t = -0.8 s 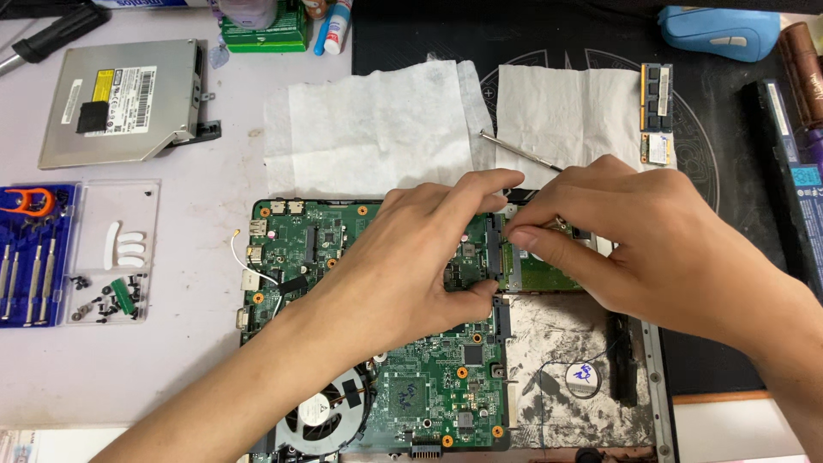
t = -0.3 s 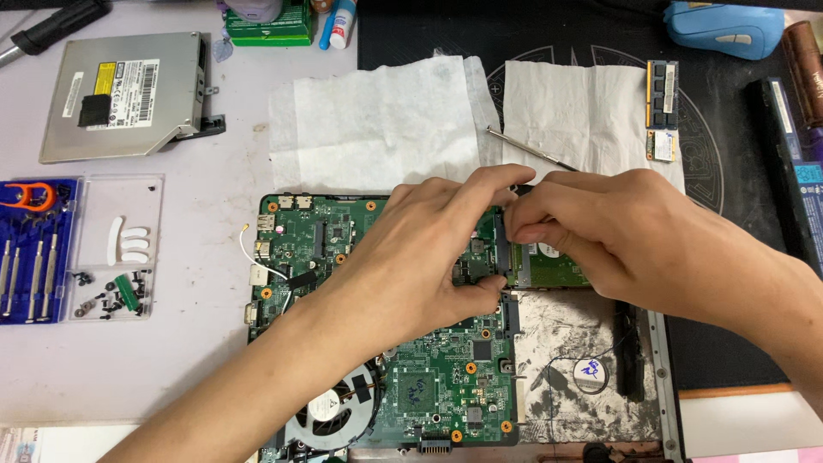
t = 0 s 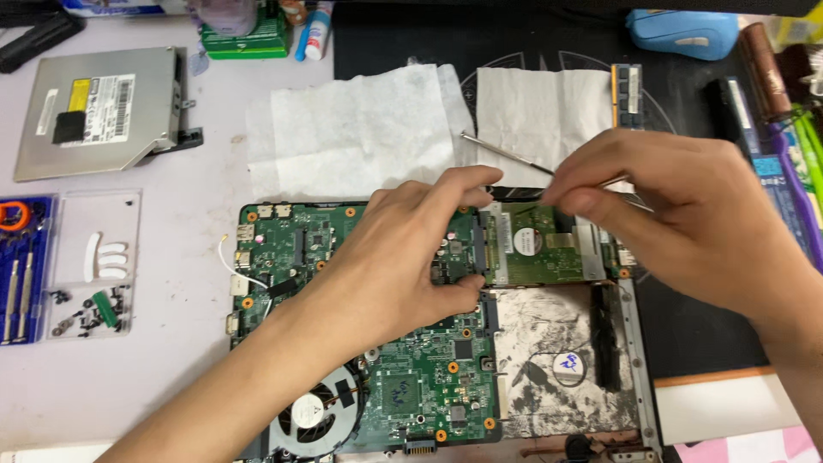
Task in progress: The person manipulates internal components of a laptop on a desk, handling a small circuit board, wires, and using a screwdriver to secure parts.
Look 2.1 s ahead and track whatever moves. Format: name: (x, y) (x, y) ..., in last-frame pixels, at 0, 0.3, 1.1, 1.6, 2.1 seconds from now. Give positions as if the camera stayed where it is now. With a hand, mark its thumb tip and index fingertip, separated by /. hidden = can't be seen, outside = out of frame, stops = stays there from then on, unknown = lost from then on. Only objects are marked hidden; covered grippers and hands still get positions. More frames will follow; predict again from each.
thin metal tweezers: (607, 183) (657, 199) (688, 213) stops
left hand: (479, 292)/(496, 177) (488, 287)/(503, 181) (539, 291)/(566, 180) (545, 287)/(565, 182) (533, 288)/(531, 198)
right hand: (565, 197)/(550, 201) (659, 203)/(665, 199) (681, 214)/(679, 205) (681, 214)/(678, 199) (682, 213)/(678, 197)

